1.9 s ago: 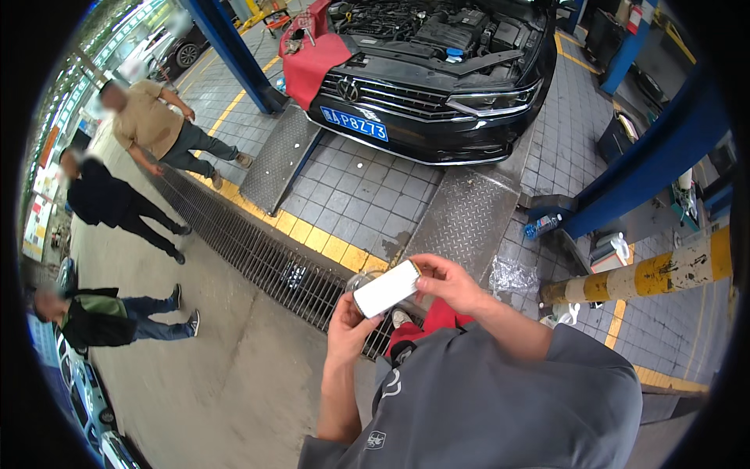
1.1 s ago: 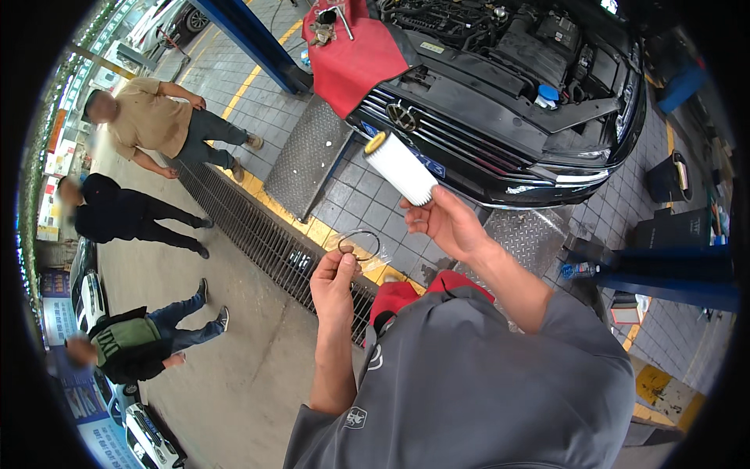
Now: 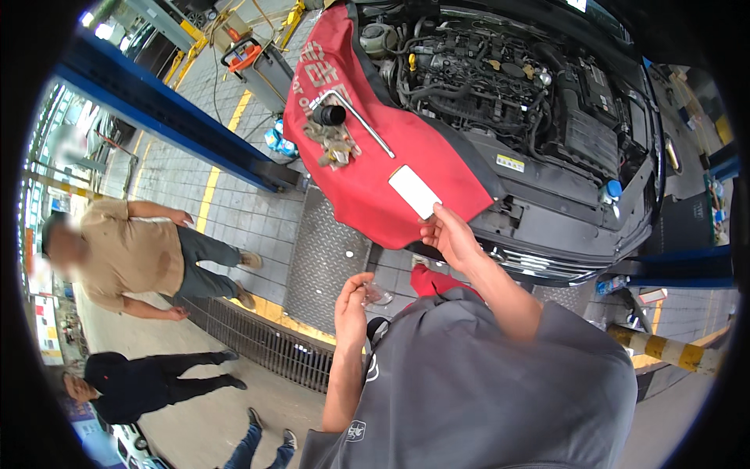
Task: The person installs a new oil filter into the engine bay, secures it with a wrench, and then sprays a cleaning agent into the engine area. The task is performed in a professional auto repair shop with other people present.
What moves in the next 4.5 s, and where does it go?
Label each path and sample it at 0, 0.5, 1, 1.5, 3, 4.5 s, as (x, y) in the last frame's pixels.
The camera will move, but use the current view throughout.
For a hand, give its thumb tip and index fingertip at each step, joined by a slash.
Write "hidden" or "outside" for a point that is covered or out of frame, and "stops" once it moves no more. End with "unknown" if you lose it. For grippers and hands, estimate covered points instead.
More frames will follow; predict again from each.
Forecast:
white oil filter cartridge with yellow end: (415, 192) (363, 122) (349, 116) (375, 98) (286, 170) (281, 142)
black oil filter housing cap: (329, 115) (329, 115) (333, 120) (273, 115) (276, 209) (294, 166)
black rubber O-ring: (376, 294) (306, 213) hidden hidden hidden hidden
small clear plastic bag: (377, 294) (308, 211) (294, 180) (282, 149) hidden (327, 221)
left hand: (360, 287)/(370, 275) (315, 186)/(309, 182) (328, 137)/(338, 112) (290, 132)/(280, 108) (302, 235)/(284, 202) (321, 185)/(311, 177)
right hand: (437, 205)/(427, 213) (374, 137)/(383, 141) (361, 132)/(379, 132) (398, 116)/(403, 119) (336, 187)/(332, 161) (326, 220)/(334, 215)

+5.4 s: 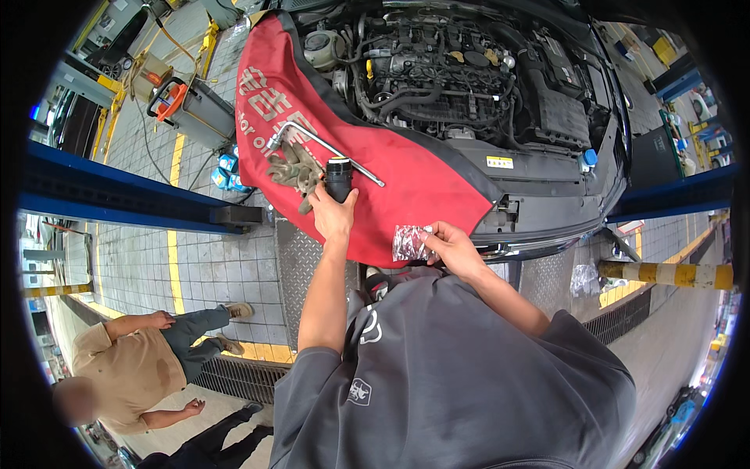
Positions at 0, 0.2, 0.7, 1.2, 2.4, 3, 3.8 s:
black rubber O-ring: (410, 243) (410, 241) (391, 231) (377, 237) hidden (353, 276) (373, 227)
small clear plastic bag: (411, 243) (410, 241) (389, 230) (373, 236) (377, 303) (363, 289) (320, 286)
left hand: (355, 191)/(320, 182) (357, 198)/(319, 186) (355, 221)/(354, 213) (356, 238)/(358, 234) (350, 244)/(363, 257) (319, 253)/(329, 259) (317, 287)/(319, 284)
right hand: (422, 233)/(422, 238) (421, 232)/(422, 237) (403, 221)/(398, 224) (394, 223)/(390, 230) (377, 272)/(389, 269) (376, 262)/(385, 268) (382, 229)/(383, 232)

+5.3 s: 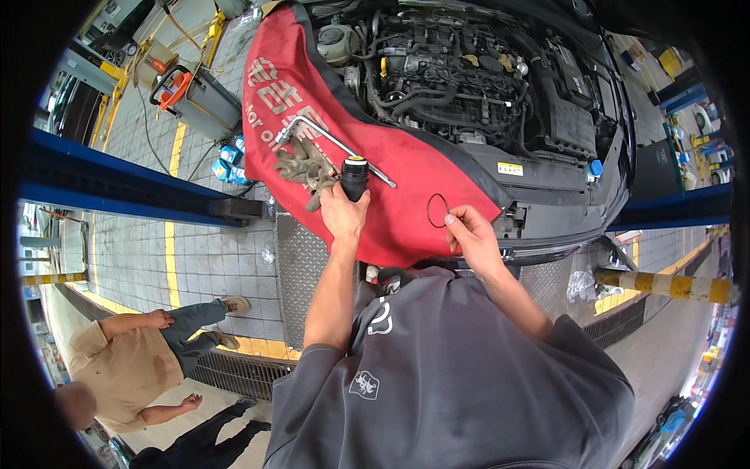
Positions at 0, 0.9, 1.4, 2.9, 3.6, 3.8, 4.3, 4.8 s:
white oil filter cartridge with yellow end: (355, 162) (441, 237) (447, 227) (445, 206) (458, 199) (454, 195) (454, 186) (450, 182)
black oil filter housing cap: (354, 181) (421, 230) (435, 235) (437, 231) (449, 220) (445, 218) (446, 210) (443, 208)
black rubber O-ring: (437, 211) (430, 218) (430, 222) (417, 217) (426, 212) (425, 212) (430, 204) (422, 202)
left hand: (368, 193)/(340, 185) (401, 241)/(391, 207) (422, 256)/(400, 193) (425, 251)/(391, 194) (433, 243)/(404, 184) (429, 239)/(404, 185) (429, 232)/(412, 184) (429, 225)/(402, 183)
right hand: (448, 215)/(446, 219) (445, 215)/(432, 208) (454, 220)/(436, 208) (443, 240)/(454, 222) (444, 234)/(456, 217) (445, 230)/(455, 214) (446, 223)/(457, 202) (439, 222)/(454, 201)

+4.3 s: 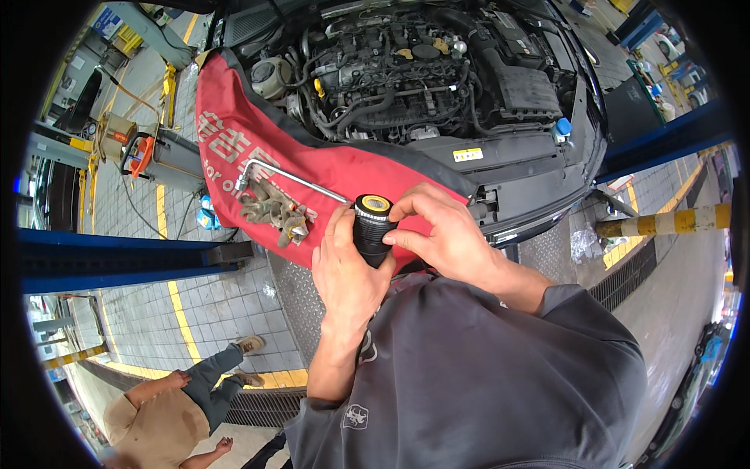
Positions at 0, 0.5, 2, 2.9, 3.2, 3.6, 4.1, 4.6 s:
white oil filter cartridge with yellow end: (374, 208) (361, 208) (357, 200) (353, 195) (351, 194) (355, 191) stops
black oil filter housing cap: (373, 234) (360, 237) (356, 230) (353, 226) (354, 226) stops
black rubber O-ring: (373, 223) (362, 225) (355, 218) (352, 216) stops
left hand: (384, 248)/(349, 209) (380, 243)/(337, 212) (383, 234)/(328, 217) (379, 231)/(320, 206) (378, 228)/(317, 187) (382, 229)/(319, 190) (381, 227)/(328, 213) (383, 223)/(330, 212)
right hand: (391, 239)/(398, 215) (381, 241)/(392, 216) (375, 233)/(385, 212) (373, 228)/(383, 209) (372, 229)/(374, 204) (373, 225)/(377, 202) stops

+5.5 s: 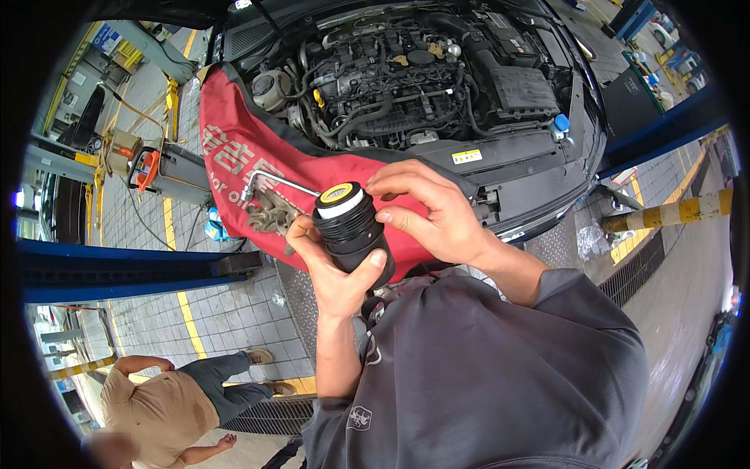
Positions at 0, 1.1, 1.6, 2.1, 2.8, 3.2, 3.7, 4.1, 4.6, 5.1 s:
white oil filter cartridge with yellow end: (339, 199) (331, 201) (339, 198) (339, 193) (341, 187) (346, 186) (317, 186) (303, 189) (359, 169) (384, 164)
black oil filter housing cap: (354, 238) (352, 247) (357, 240) (354, 230) (351, 221) (354, 219) (336, 220) (340, 218) (371, 213) (390, 210)
black rubber O-ring: (348, 229) (342, 230) (348, 229) (350, 229) (349, 225) (352, 226) (336, 222) (332, 214) (371, 211) (390, 206)
left hand: (377, 251)/(309, 212) (359, 260)/(323, 208) (378, 245)/(319, 219) (384, 237)/(315, 218) (386, 226)/(316, 217) (383, 223)/(322, 220) (371, 225)/(300, 217) (354, 237)/(292, 212) (381, 218)/(308, 201) (385, 218)/(324, 194)
right hand: (381, 220)/(372, 191) (376, 222)/(373, 207) (378, 235)/(375, 216) (381, 226)/(376, 210) (376, 231)/(371, 215) (369, 241)/(359, 223) (380, 240)/(370, 201) (366, 273)/(366, 201) (400, 257)/(365, 220) (426, 245)/(371, 224)

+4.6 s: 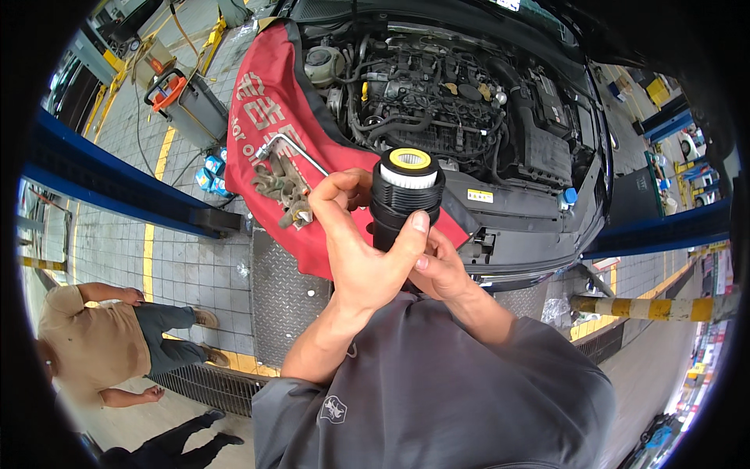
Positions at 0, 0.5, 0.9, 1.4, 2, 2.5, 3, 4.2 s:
white oil filter cartridge with yellow end: (409, 166) (436, 170) (437, 163) (439, 214) (405, 236) (419, 218) (399, 212) (386, 111)
black oil filter housing cap: (404, 210) (425, 213) (441, 218) (438, 230) (441, 227) (457, 214) (443, 216) (415, 120)
black rubber O-ring: (405, 209) (426, 210) (442, 209) (439, 218) (436, 228) (448, 216) (426, 215) hidden
left hand: (418, 217)/(356, 175) (423, 218)/(374, 175) (393, 214)/(385, 173) (439, 256)/(400, 185) (440, 255)/(400, 201) (438, 239)/(409, 195) (395, 229)/(375, 191) (300, 183)/(294, 181)
right hand: (415, 260)/(387, 216) (444, 257)/(394, 221) (485, 235)/(400, 227) (461, 213)/(415, 221) (480, 226)/(442, 201) (477, 231)/(460, 191) (467, 245)/(461, 188) (431, 124)/(434, 118)

